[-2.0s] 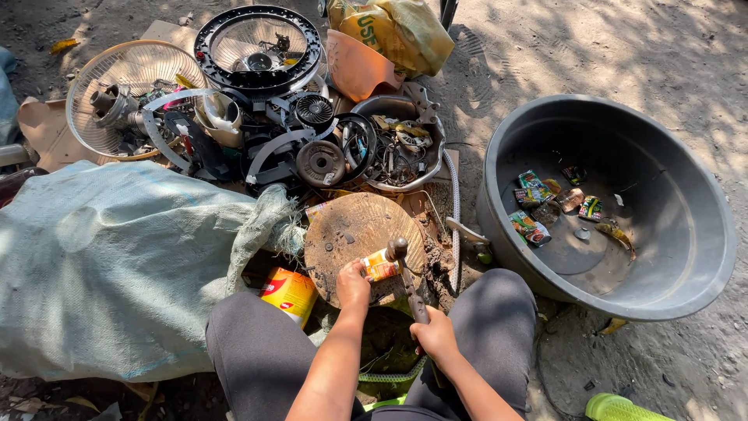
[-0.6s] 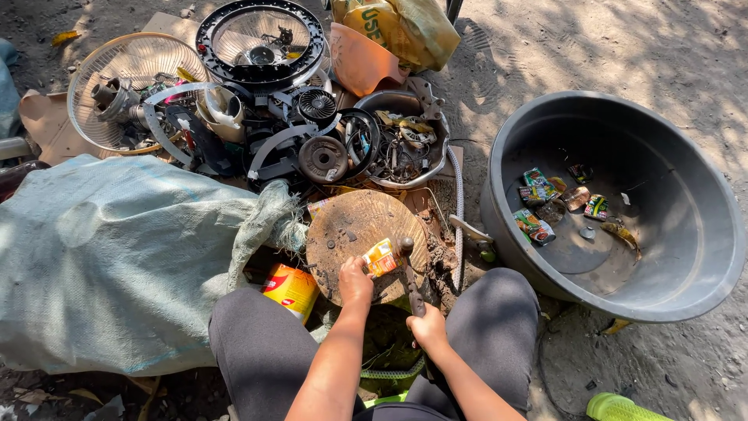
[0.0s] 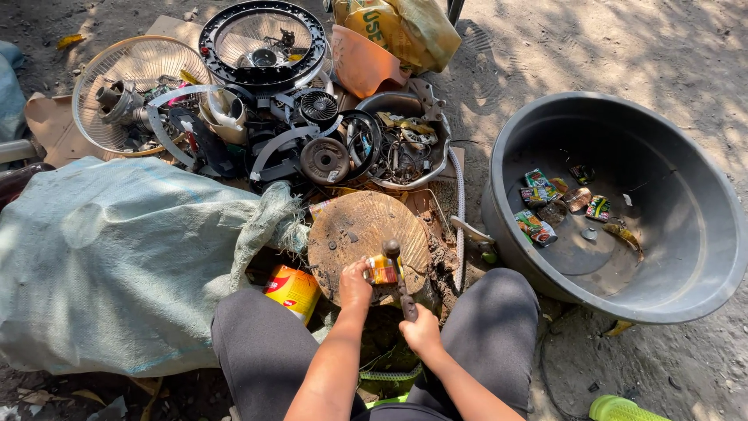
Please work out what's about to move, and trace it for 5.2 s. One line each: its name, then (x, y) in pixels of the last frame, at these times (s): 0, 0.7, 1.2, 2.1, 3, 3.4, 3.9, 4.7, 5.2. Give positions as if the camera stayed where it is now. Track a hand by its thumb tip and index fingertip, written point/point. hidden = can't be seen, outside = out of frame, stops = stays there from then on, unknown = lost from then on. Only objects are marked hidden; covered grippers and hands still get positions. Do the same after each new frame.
small yellow-orange tin can: (381, 270) (379, 257) (378, 257) (378, 259) (383, 256) (378, 257) (382, 259) (381, 252) (378, 253)
ball-peen hammer: (402, 288) (416, 275) (407, 289) (405, 285) (412, 273) (410, 294) (434, 283) stops
left hand: (364, 281)/(369, 267) (366, 276)/(363, 271) (367, 277)/(363, 265) (368, 277)/(364, 262) (369, 276)/(364, 259) (368, 279)/(365, 262) (372, 279)/(365, 262) (359, 246)/(365, 261) (368, 261)/(361, 266)
right hand: (407, 325)/(407, 322) (417, 321)/(418, 320) (416, 330)/(413, 326) (412, 326)/(414, 323) (418, 319)/(418, 316) (416, 332)/(417, 331) (432, 318)/(432, 317) stops

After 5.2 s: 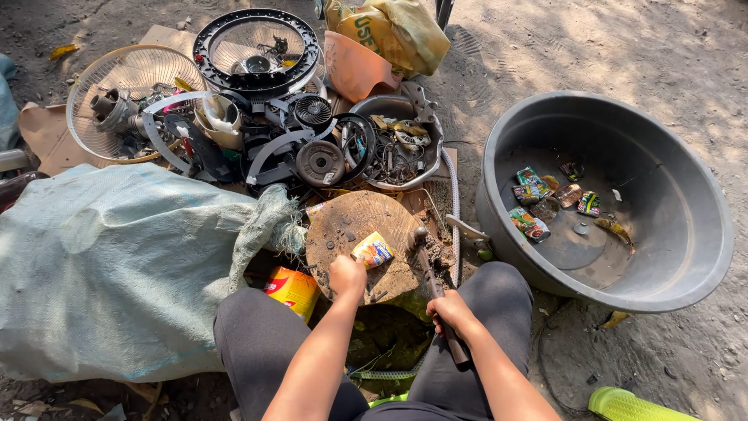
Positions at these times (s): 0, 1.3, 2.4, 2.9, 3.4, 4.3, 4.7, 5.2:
ball-peen hammer: (430, 278) (418, 268) (403, 264) (397, 273) (394, 292) (399, 278) stops
right hand: (430, 311)/(431, 310) (423, 314)/(423, 302) (406, 308)/(410, 297) (412, 314)/(412, 305) (404, 332)/(406, 320) (410, 315)/(411, 311) (412, 324)/(411, 314) (412, 321)/(411, 312)

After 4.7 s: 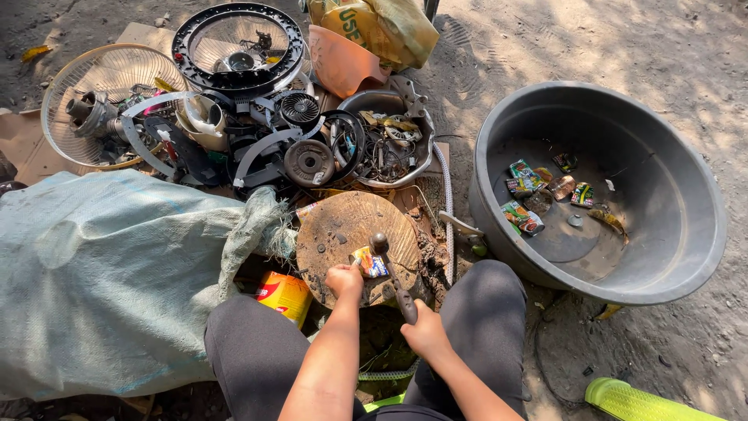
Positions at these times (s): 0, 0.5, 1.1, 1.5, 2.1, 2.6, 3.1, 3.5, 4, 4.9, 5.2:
ball-peen hammer: (395, 283) (398, 279) (391, 283) (396, 292) (414, 286) (418, 281) (418, 280) (402, 286) (387, 294) (396, 277) (403, 254)
left hand: (354, 267)/(357, 274) (352, 268)/(353, 274) (351, 268)/(352, 276) (355, 265)/(354, 276) (353, 268)/(347, 248) (349, 281)/(347, 257) (354, 278)/(343, 263) (351, 280)/(341, 263) stops
right hand: (409, 328)/(408, 317) (410, 326)/(408, 316) (402, 331)/(402, 324) (414, 334)/(413, 327) (429, 328)/(428, 324) (426, 326)/(429, 320) (427, 326)/(428, 320) (418, 334)/(418, 325) (398, 338)/(400, 332) (408, 317)/(409, 309) (402, 285)/(410, 257)

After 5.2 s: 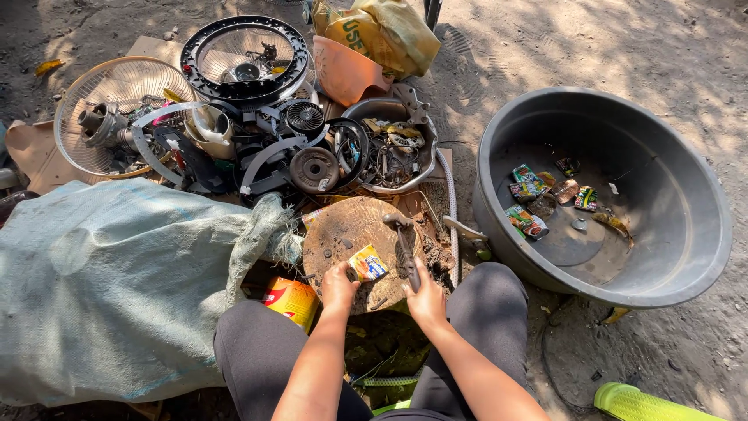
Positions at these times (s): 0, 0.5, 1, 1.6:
small yellow-orange tin can: (367, 264) (367, 264) (366, 270) (390, 281)
left hand: (356, 287)/(349, 270) (357, 287)/(349, 270) (357, 292)/(349, 275) (379, 305)/(367, 281)
right hand: (407, 288)/(415, 261) (399, 285)/(403, 258) (394, 288)/(400, 265) (408, 293)/(406, 275)

